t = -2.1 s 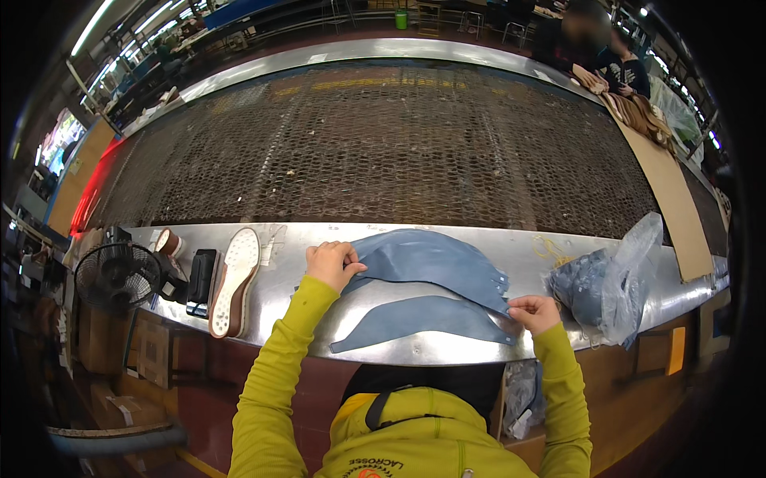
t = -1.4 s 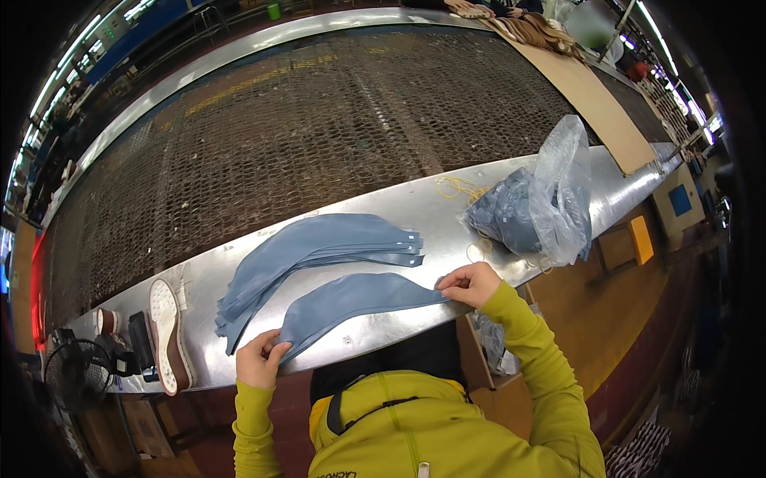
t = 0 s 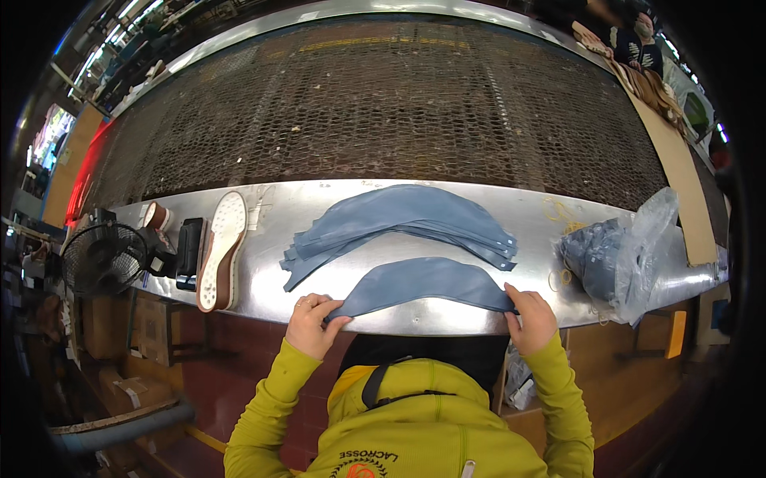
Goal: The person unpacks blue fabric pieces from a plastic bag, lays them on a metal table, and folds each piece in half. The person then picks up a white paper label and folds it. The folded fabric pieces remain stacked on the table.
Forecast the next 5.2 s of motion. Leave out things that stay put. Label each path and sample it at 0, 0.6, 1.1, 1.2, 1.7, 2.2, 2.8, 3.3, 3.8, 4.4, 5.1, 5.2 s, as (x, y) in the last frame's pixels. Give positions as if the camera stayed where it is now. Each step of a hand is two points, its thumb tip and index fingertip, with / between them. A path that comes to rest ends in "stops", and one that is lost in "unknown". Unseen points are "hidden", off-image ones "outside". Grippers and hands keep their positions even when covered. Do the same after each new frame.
curved blue fabric piece: (401, 204) (401, 204) (401, 204) (405, 202) (402, 201) (400, 202) (409, 206) (423, 276) (428, 279) (422, 275) stops
left hand: (343, 318)/(339, 305) (340, 323)/(338, 304) (322, 267)/(312, 247) (324, 243)/(313, 224) (317, 221)/(310, 217) (317, 232)/(313, 220) (324, 230)/(319, 230) (330, 300)/(332, 292) (348, 325)/(343, 293) (333, 302)/(322, 278) (311, 239)/(305, 222) (318, 237)/(313, 216)
right hand: (513, 315)/(509, 286) (511, 318)/(515, 275) (515, 263)/(515, 247) (505, 245)/(506, 234) (496, 229)/(498, 220) (484, 244)/(492, 235) (496, 236)/(495, 234) (517, 296)/(514, 291) (508, 319)/(516, 280) (509, 295)/(511, 267) (478, 235)/(486, 226) (481, 227)/(487, 217)

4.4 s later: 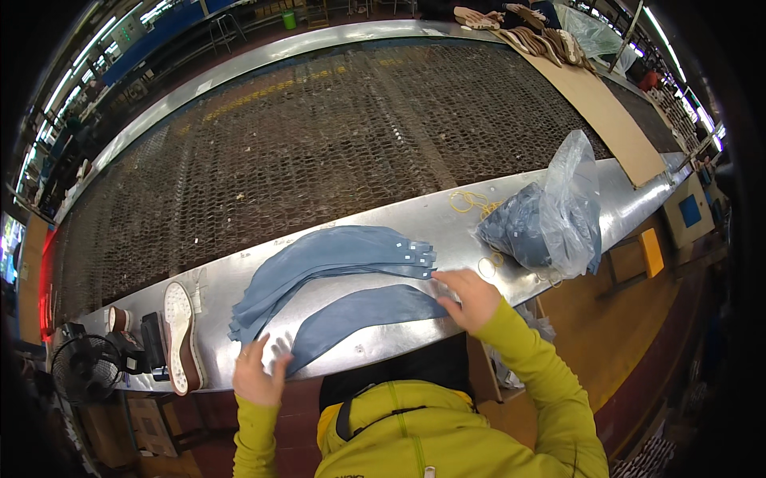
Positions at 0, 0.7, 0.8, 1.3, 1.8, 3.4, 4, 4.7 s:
curved blue fabric piece: (328, 247) (323, 247) (324, 247) (324, 249) (328, 258) (365, 306) (359, 309) (359, 309)
left hand: (284, 357)/(267, 338) (250, 306)/(239, 292) (253, 303)/(243, 286) (250, 313)/(245, 304) (280, 313)/(263, 295) (301, 369)/(283, 345) (288, 360)/(277, 340) (258, 311)/(242, 298)
right hand: (443, 299)/(434, 273) (397, 253)/(402, 242) (397, 245)/(401, 234) (395, 259)/(398, 251) (431, 260)/(430, 253) (459, 316)/(449, 285) (444, 305)/(431, 280) (395, 250)/(400, 245)

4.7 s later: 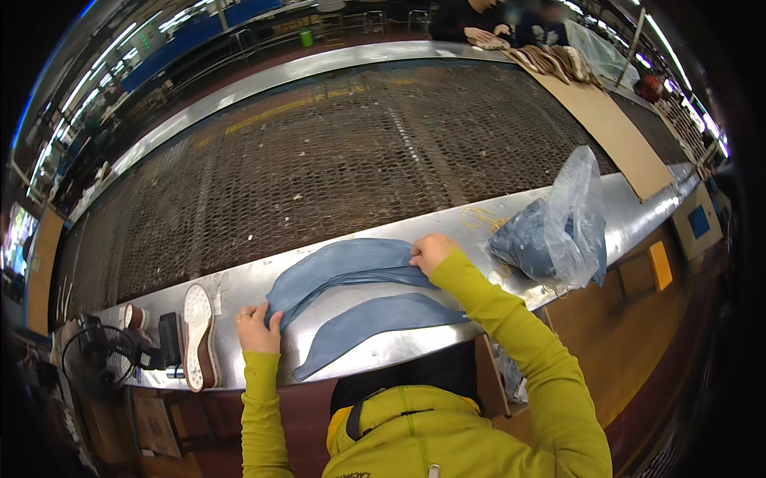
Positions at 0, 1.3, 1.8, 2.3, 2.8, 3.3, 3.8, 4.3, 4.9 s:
curved blue fabric piece: (342, 257) (336, 260) (376, 313) (385, 313) (376, 318) stops
left hand: (279, 316)/(264, 303) (273, 305)/(269, 301) (296, 349)/(294, 344) (306, 365)/(305, 354) (323, 376)/(306, 357) (316, 377)/(305, 358) (313, 380)/(300, 363) (316, 375)/(307, 360) (286, 338)/(265, 327)
right hand: (412, 262)/(417, 257) (414, 245)/(412, 241) (464, 296)/(458, 292) (470, 326)/(462, 298) (462, 328)/(452, 297) (468, 325)/(455, 294) (466, 326)/(453, 294) (464, 327)/(451, 292) (409, 269)/(403, 257)

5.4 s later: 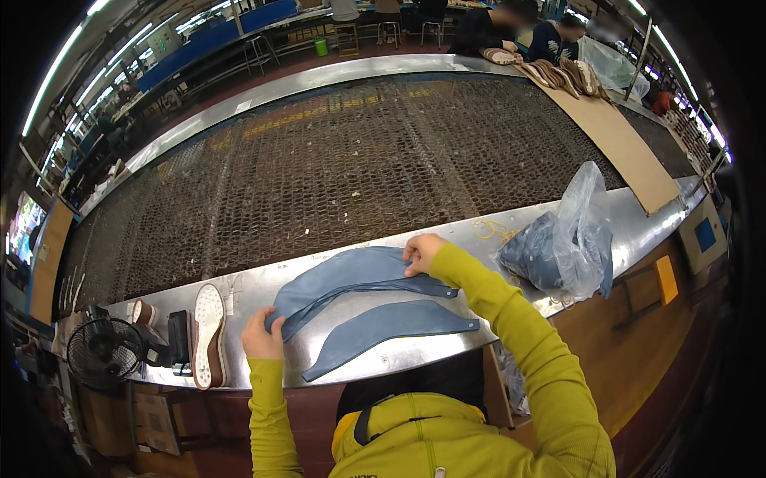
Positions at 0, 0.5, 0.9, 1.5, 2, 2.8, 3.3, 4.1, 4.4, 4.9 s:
curved blue fabric piece: (343, 268) (363, 276) (369, 280) (381, 301) (393, 320) (386, 321) stops
left hand: (284, 320)/(271, 309) (305, 329)/(286, 309) (319, 335)/(296, 321) (305, 337)/(302, 330) (318, 370)/(310, 354) (291, 313)/(279, 300) (285, 309)/(278, 307) (304, 315)/(295, 299) (306, 307)/(301, 302) (308, 292)/(305, 282)
right hand: (406, 279)/(409, 263) (432, 277)/(430, 271) (446, 275)/(446, 271) (464, 289)/(461, 286) (474, 325)/(470, 306) (449, 284)/(448, 274) (442, 276)/(444, 272) (457, 299)/(461, 294) (463, 296)/(468, 292) (467, 291)/(467, 287)

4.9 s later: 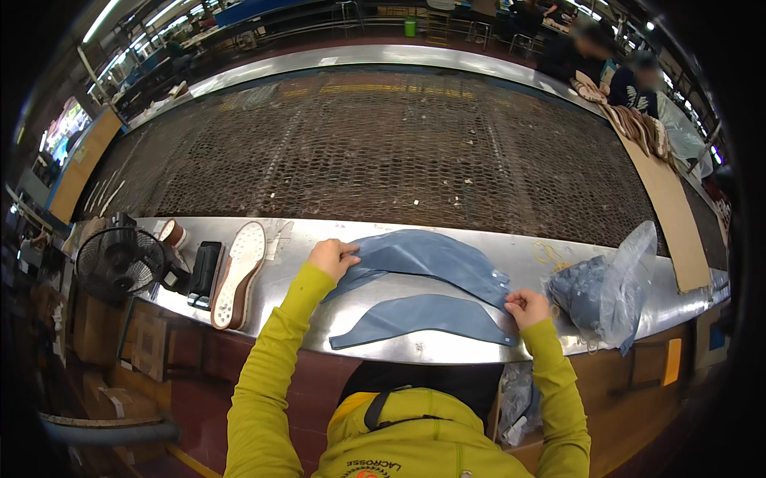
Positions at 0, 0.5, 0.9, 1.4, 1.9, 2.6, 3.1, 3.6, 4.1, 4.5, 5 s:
curved blue fabric piece: (419, 255) (430, 254) (421, 255) (421, 254) (421, 254) (429, 313) stops
curved blue fabric piece: hidden hidden hidden hidden hidden (413, 248) (413, 248) (400, 247) (391, 245) (406, 249) (406, 253)
left hand: (357, 259)/(356, 248) (353, 247)/(349, 244) (342, 260)/(343, 259) (340, 257)/(341, 254) (339, 260)/(340, 258) (335, 334)/(336, 329) (356, 355)/(350, 313) (332, 286)/(320, 270) (323, 271)/(321, 266) (340, 259)/(332, 251) (335, 281)/(326, 260)
right hand: (507, 306)/(508, 301) (509, 297)/(511, 292) (496, 306)/(501, 299) (497, 293)/(499, 292) (504, 295)/(505, 290) (508, 342)/(508, 336) (497, 352)/(502, 318) (460, 259)/(461, 251) (460, 255)/(466, 249) (474, 288)/(479, 277) (476, 280)/(480, 275)

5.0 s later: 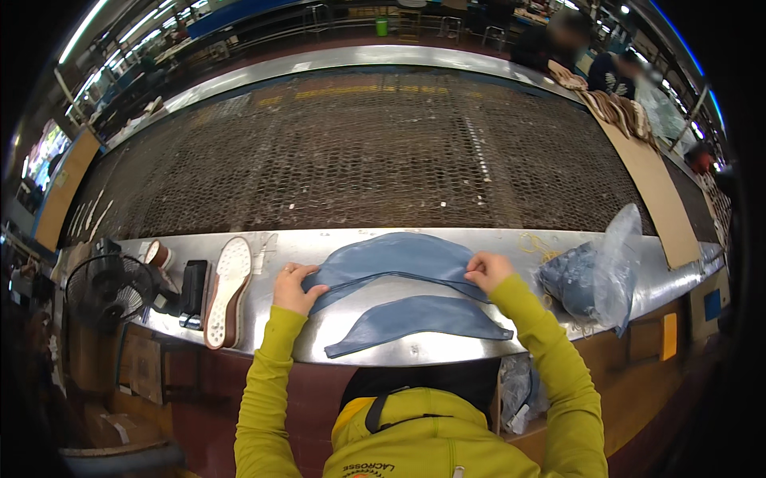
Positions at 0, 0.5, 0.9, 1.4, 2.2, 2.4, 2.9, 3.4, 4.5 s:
curved blue fabric piece: (395, 255) (405, 258) (422, 285) (423, 311) (426, 314) (417, 313) stops
curved blue fabric piece: hidden hidden (410, 250) (410, 250) (410, 250) (410, 250) (412, 256) (409, 259) (456, 254)
left hand: (326, 290)/(315, 269) (336, 289)/(324, 283) (335, 307)/(339, 293) (338, 342)/(342, 331) (348, 357)/(346, 330) (341, 333)/(331, 311) (322, 280)/(312, 267) (342, 282)/(330, 267) (417, 240)/(426, 225)
right hand: (467, 276)/(470, 271) (487, 278)/(489, 275) (508, 300)/(507, 300) (501, 334)/(504, 323) (491, 350)/(495, 315) (495, 318)/(497, 297) (485, 301)/(489, 295) stops

